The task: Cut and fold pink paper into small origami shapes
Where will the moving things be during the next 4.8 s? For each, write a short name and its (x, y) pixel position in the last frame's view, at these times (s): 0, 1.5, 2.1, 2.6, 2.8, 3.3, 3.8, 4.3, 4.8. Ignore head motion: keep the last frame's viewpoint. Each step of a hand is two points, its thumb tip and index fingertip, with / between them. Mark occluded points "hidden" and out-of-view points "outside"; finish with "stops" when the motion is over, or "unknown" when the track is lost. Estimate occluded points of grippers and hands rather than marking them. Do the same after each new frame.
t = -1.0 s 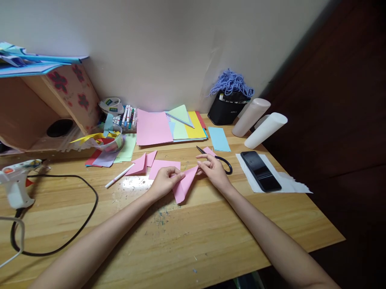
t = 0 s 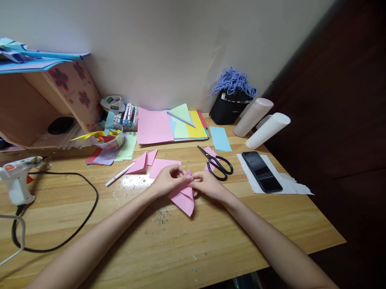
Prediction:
black scissors: (214, 161) (214, 161) (211, 158) (187, 186) stops
folded pink paper: (184, 197) (189, 182) (177, 159) (167, 148) (171, 156) (171, 158) (170, 158) (172, 160) (173, 162)
left hand: (190, 178)/(185, 178) (188, 173)/(182, 182) (170, 155)/(170, 162) (162, 147)/(162, 153) (168, 151)/(169, 157) (169, 152)/(170, 158) (168, 152)/(170, 158) (171, 154)/(173, 161) (171, 154)/(169, 169)
right hand: (183, 185)/(188, 188) (204, 165)/(204, 168) (203, 161)/(206, 165) (200, 187)/(180, 198) (199, 185)/(181, 197) (197, 185)/(181, 197) (187, 188)/(183, 195) (190, 186)/(183, 195) (185, 186)/(183, 195)

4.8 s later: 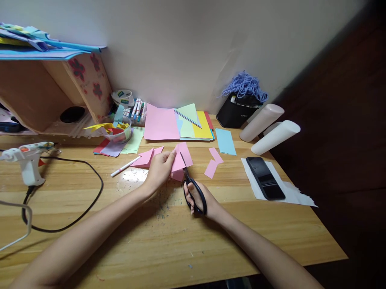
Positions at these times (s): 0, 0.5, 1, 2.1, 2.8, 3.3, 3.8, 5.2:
black scissors: (190, 182) (191, 181) (194, 181) (207, 162) (218, 161) stops
folded pink paper: (180, 159) (182, 162) (186, 166) (157, 153) (145, 160) stops
folded pink paper: (177, 176) (177, 176) (177, 176) (177, 176) (190, 159) (193, 169) (189, 169) (196, 179)
left hand: (177, 151)/(174, 166) (180, 153)/(173, 167) (184, 156)/(177, 170) (164, 159)/(162, 152) (187, 162)/(186, 161) (190, 168)/(196, 171) unknown
right hand: (189, 183)/(185, 193) (188, 183)/(186, 192) (190, 184)/(185, 190) (207, 167)/(211, 166) (197, 167)/(191, 167) (200, 169)/(190, 159) (195, 175)/(184, 161) (199, 165)/(198, 168)

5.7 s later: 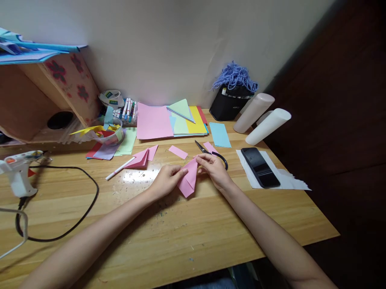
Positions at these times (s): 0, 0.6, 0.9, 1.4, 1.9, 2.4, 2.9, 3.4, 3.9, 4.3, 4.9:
black scissors: (209, 153) (209, 153) (209, 153) (209, 153) (209, 153) (209, 153) (209, 153) (206, 154) (191, 169) stops
folded pink paper: (189, 178) (188, 179) (188, 182) (187, 180) (180, 190) (185, 169) (188, 177) (177, 149) (172, 137) (179, 144) (178, 145)
left hand: (188, 169)/(179, 180) (188, 170)/(178, 180) (188, 171)/(180, 182) (186, 169)/(178, 180) (185, 166)/(182, 170) (174, 156)/(172, 159) (181, 168)/(176, 172) (169, 151)/(167, 153) (165, 144)/(164, 139) (171, 149)/(172, 144) (171, 149)/(173, 144)
right hand: (196, 159)/(194, 159) (193, 166)/(193, 161) (193, 162)/(195, 166) (189, 167)/(192, 173) (182, 178)/(185, 186) (194, 164)/(193, 168) (199, 166)/(196, 169) (208, 161)/(212, 159) (202, 168)/(187, 182) (201, 165)/(187, 180) (201, 164)/(187, 180)

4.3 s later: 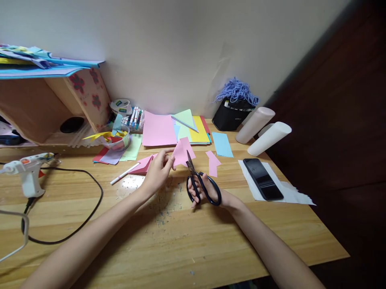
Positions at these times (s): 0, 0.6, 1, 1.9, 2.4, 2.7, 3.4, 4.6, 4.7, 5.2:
black scissors: (197, 177) (196, 177) (196, 177) (191, 181) (189, 182) (191, 181) (188, 184) (189, 183) (189, 183) (207, 165)
folded pink paper: (183, 153) (182, 153) (182, 153) (179, 158) (177, 159) (180, 161) (175, 168) (178, 171) (178, 171) (157, 165)
left hand: (175, 157)/(177, 152) (175, 157)/(177, 152) (175, 157)/(176, 150) (176, 157)/(168, 167) (176, 157)/(168, 167) (180, 159)/(169, 170) (174, 156)/(169, 167) (179, 161)/(174, 171) (178, 161)/(174, 171) (164, 156)/(159, 151)
right hand: (204, 174)/(190, 188) (204, 173)/(190, 188) (201, 175)/(191, 187) (199, 181)/(187, 194) (188, 184)/(187, 192) (193, 183)/(187, 192) (187, 186)/(185, 194) (185, 185)/(183, 193) (184, 185)/(183, 192) (202, 165)/(208, 173)

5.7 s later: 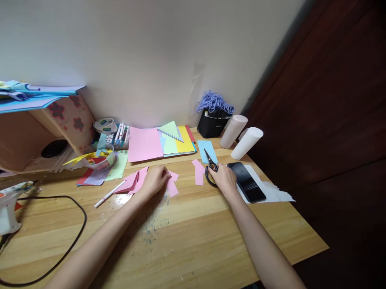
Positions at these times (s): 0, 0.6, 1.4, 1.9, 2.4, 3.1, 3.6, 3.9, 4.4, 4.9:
folded pink paper: hidden hidden hidden hidden hidden (136, 190) (133, 185) (142, 193) (147, 197) (174, 146)
folded pink paper: (133, 184) (133, 184) (133, 184) (133, 184) (133, 184) (146, 194) (149, 192) (144, 200) (147, 204) (175, 149)
small pink paper strip: (173, 176) (173, 176) (138, 177) hidden hidden hidden hidden hidden hidden hidden
small pink paper strip: (172, 188) (173, 182) (137, 191) hidden hidden hidden hidden hidden hidden hidden
left hand: (171, 175)/(168, 177) (167, 171)/(165, 174) (141, 174)/(144, 176) (102, 190)/(107, 186) (128, 202)/(132, 186) (140, 197)/(143, 187) (127, 193)/(136, 181) (134, 198)/(145, 183) (142, 200)/(153, 190) (124, 189)/(126, 181)
right hand: (209, 168)/(215, 171) (196, 173)/(200, 166) (145, 184)/(150, 180) (120, 160)/(120, 154) (145, 162)/(141, 155) (156, 197)/(145, 188) (160, 187)/(152, 187) (157, 193)/(148, 193) (154, 194)/(150, 195) (181, 156)/(173, 151)

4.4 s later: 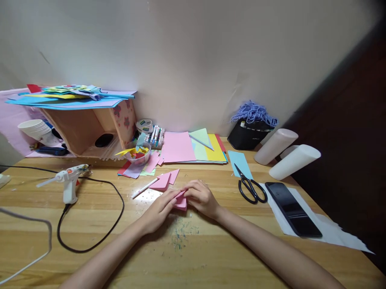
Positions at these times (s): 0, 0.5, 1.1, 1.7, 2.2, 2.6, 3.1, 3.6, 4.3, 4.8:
folded pink paper: (180, 197) (207, 151) stops
folded pink paper: (180, 205) (208, 154) stops
folded pink paper: (160, 183) (162, 182) (189, 168) (204, 161) stops
folded pink paper: (174, 176) (174, 176) (174, 176) (174, 176) (173, 176) (176, 180) (173, 192) (177, 195) (179, 198) (181, 200)
left hand: (176, 200)/(186, 192) (157, 185)/(160, 178) (167, 190)/(170, 181) (168, 192)/(172, 188) (167, 192)/(170, 179) (170, 192)/(174, 185) (175, 195)/(172, 184) (176, 201)/(184, 202) (181, 201)/(183, 205) (180, 199)/(183, 205)
right hand: (187, 197)/(183, 197) (214, 163)/(206, 156) (196, 180)/(190, 172) (195, 180)/(190, 175) (188, 192)/(177, 183) (190, 193)/(180, 188) (186, 205)/(180, 204) (184, 197)/(187, 200) (183, 199)/(187, 198) (184, 198)/(191, 193)

